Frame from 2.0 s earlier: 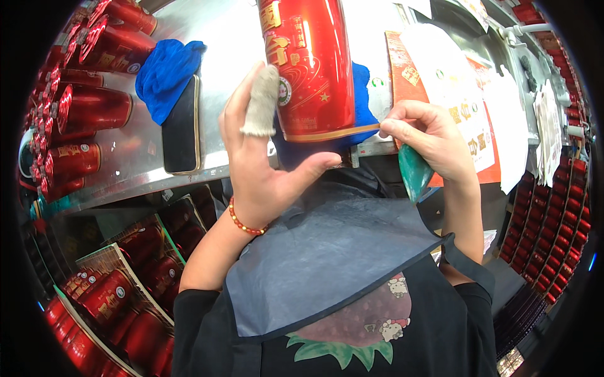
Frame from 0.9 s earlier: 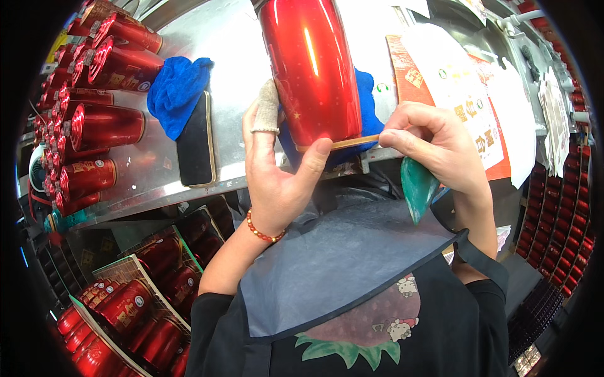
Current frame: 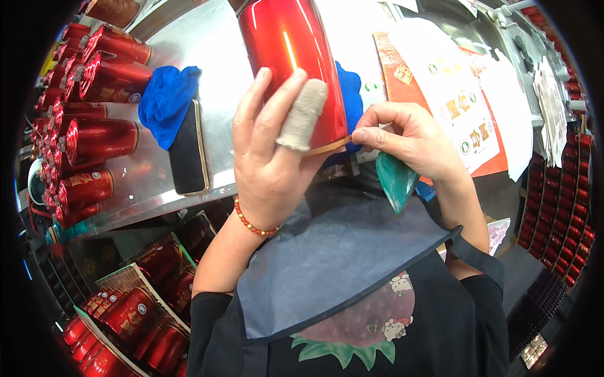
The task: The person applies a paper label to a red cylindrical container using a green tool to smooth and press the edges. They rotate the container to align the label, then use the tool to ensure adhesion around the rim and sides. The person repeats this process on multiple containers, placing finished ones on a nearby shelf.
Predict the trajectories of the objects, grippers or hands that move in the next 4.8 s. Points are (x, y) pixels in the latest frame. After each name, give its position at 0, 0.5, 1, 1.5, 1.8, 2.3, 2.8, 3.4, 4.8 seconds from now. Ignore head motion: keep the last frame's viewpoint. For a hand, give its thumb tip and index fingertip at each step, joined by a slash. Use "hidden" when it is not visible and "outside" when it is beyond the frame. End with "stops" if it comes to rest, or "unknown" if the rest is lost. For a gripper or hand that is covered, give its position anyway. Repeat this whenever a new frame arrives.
green scraper tool: (396, 180) (392, 182) (397, 180) (399, 175) (395, 174) (397, 173) (408, 154) (410, 208) (367, 148)
thin gold decal strip: (329, 147) (316, 149) (319, 149) (317, 150) (323, 147) (341, 140) (330, 144) (318, 144) (316, 146)
left hand: (327, 142)/(317, 88) (328, 154)/(279, 91) (331, 147)/(275, 82) (312, 152)/(264, 93) (298, 174)/(279, 145) (311, 166)/(307, 145) (302, 173)/(297, 151) (319, 157)/(293, 124) (333, 162)/(313, 120)
right hand: (354, 137)/(354, 140) (347, 140)/(352, 144) (354, 137)/(357, 141) (357, 132)/(359, 135) (352, 130)/(355, 131) (352, 128)/(356, 130) (385, 95)/(373, 115) (419, 120)/(379, 153) (367, 135)/(364, 118)

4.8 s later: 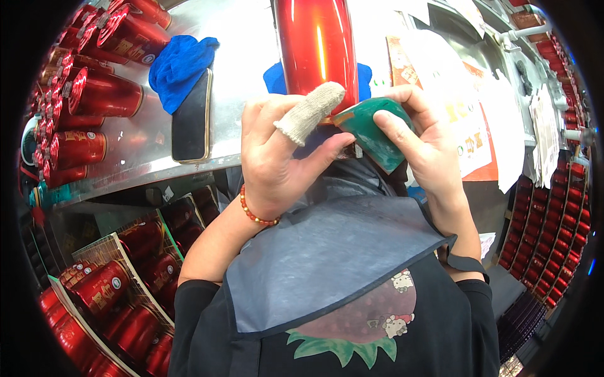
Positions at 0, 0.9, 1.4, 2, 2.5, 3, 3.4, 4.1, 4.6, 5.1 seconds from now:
green scraper tool: (376, 130) (396, 116) (361, 112) (362, 115) (420, 118) (391, 174) (390, 180) (406, 162) (409, 135) (380, 148)
thin gold decal strip: (328, 121) (302, 106) (300, 106) (300, 105) (351, 127) (334, 124) (339, 120) (323, 120) (347, 116) (308, 123)
left hand: (341, 141)/(332, 93) (312, 118)/(297, 76) (312, 117)/(298, 75) (311, 118)/(299, 78) (356, 155)/(342, 102) (318, 122)/(281, 74) (319, 120)/(283, 70) (326, 145)/(329, 123) (323, 135)/(333, 115) (334, 109)/(277, 47)
right hand: (378, 118)/(375, 103) (395, 108)/(397, 81) (358, 108)/(354, 77) (359, 115)/(352, 83) (431, 93)/(418, 83) (361, 115)/(351, 135) (359, 120)/(355, 126) (387, 105)/(377, 111) (410, 87)/(384, 102) (372, 93)/(354, 98)

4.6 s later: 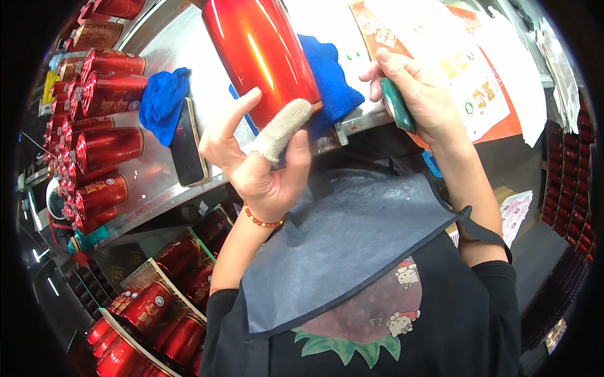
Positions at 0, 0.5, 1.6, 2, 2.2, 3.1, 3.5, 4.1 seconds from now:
green scraper tool: (397, 106) (369, 128) (369, 134) (352, 154) (355, 154) (357, 147) stops
thin gold decal strip: (316, 107) (276, 126) (277, 126) (292, 117) (286, 122) (277, 129) stops
left hand: (298, 133)/(298, 111) (299, 103)/(222, 64) (301, 106)/(220, 64) (275, 106)/(217, 66) (255, 118)/(215, 78) (295, 120)/(229, 77) (288, 115)/(231, 73) (291, 113)/(234, 71)
right hand: (381, 51)/(361, 76) (340, 72)/(326, 82) (339, 80)/(324, 86) (312, 104)/(313, 86) (309, 109)/(314, 87) (311, 101)/(303, 72) stops

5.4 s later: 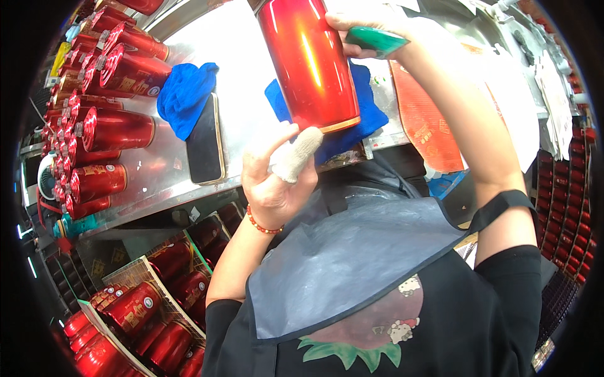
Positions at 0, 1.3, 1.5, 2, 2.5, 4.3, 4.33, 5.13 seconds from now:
green scraper tool: (376, 41) (366, 30) (367, 34) (387, 34) (364, 42) (403, 35) (401, 34) (360, 96)
left hand: (305, 156)/(312, 138) (299, 153)/(329, 134) (301, 154)/(330, 133) (320, 140)/(319, 120) (329, 132)/(347, 115) (338, 129)/(282, 70) (336, 130)/(281, 69) (340, 129)/(278, 62)
right hand: (321, 26)/(320, 35) (289, 27)/(311, 20) (298, 11)/(299, 16) (342, 2)/(328, 15) (294, 26)/(305, 35) (388, 5)/(373, 15) (392, 8)/(377, 13) (374, 98)/(343, 84)

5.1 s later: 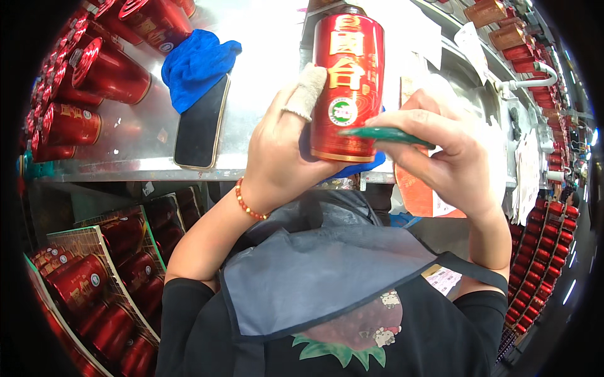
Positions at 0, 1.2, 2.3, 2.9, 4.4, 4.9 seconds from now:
red cylindrical bottle: (347, 85) (347, 87) (352, 88) (351, 86) (314, 80) (309, 73)
green scraper tool: (387, 136) (382, 86) (359, 199) (390, 176) (473, 253) (472, 242)
thin gold decal strip: (342, 157) (342, 161) (347, 161) (346, 152) (303, 146) (294, 134)
white cover paper sheet: (500, 156) (500, 156) (500, 156) (500, 156) (500, 156) (496, 180)
left hand: (347, 154)/(321, 72) (352, 157)/(314, 68) (351, 154)/(324, 73) (351, 151)/(321, 63) (318, 145)/(277, 66) (309, 133)/(273, 60)
right hand: (395, 140)/(379, 121) (399, 103)/(378, 72) (385, 211)/(360, 195) (388, 185)/(383, 166) (476, 232)/(483, 226) (479, 223)/(482, 221)

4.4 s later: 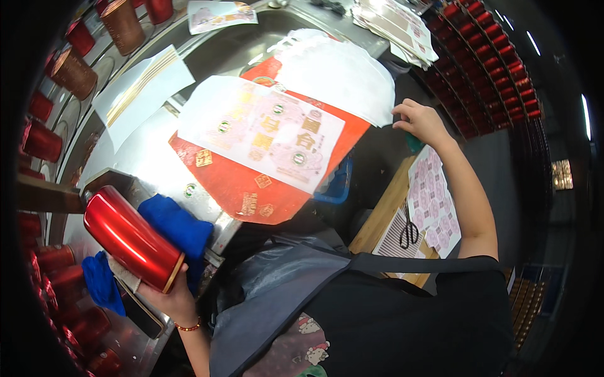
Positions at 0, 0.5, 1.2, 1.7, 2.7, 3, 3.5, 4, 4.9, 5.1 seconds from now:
red cylindrical bottle: (132, 238) (128, 236) (117, 240) (101, 262) (111, 252) (123, 245) (128, 234) (135, 233) stops
green scraper tool: (413, 142) (402, 136) (492, 100) (447, 151) (376, 163) (402, 116) (391, 114) (408, 117) (181, 223) (190, 215)
thin gold decal strip: (174, 273) (166, 271) (151, 275) (135, 299) (146, 288) (158, 279) (167, 269) (181, 268) stops
white cover paper sheet: (335, 75) (340, 78) (456, 85) (429, 136) hidden hidden hidden hidden hidden hidden
translucent pink and gold decal label: hidden hidden (370, 100) (370, 100) (370, 100) (370, 100) (370, 100) (367, 87) (154, 208) (160, 208)
left hand: (181, 259)/(113, 260) (171, 258)/(110, 258) (155, 265)/(114, 264) (139, 291)/(105, 289) (149, 278)/(108, 279) (157, 266)/(106, 267) (174, 258)/(115, 258) (199, 254)/(122, 239) (144, 257)/(118, 224) (133, 238)/(117, 217)
right hand: (396, 124)/(395, 112) (389, 116)/(389, 111) (511, 84)/(512, 83) (460, 127)/(460, 127) (372, 138)/(368, 140) (389, 89)/(386, 103) (371, 97)/(372, 100) (380, 80)/(375, 77) (136, 221)/(135, 204) (139, 206)/(141, 195)

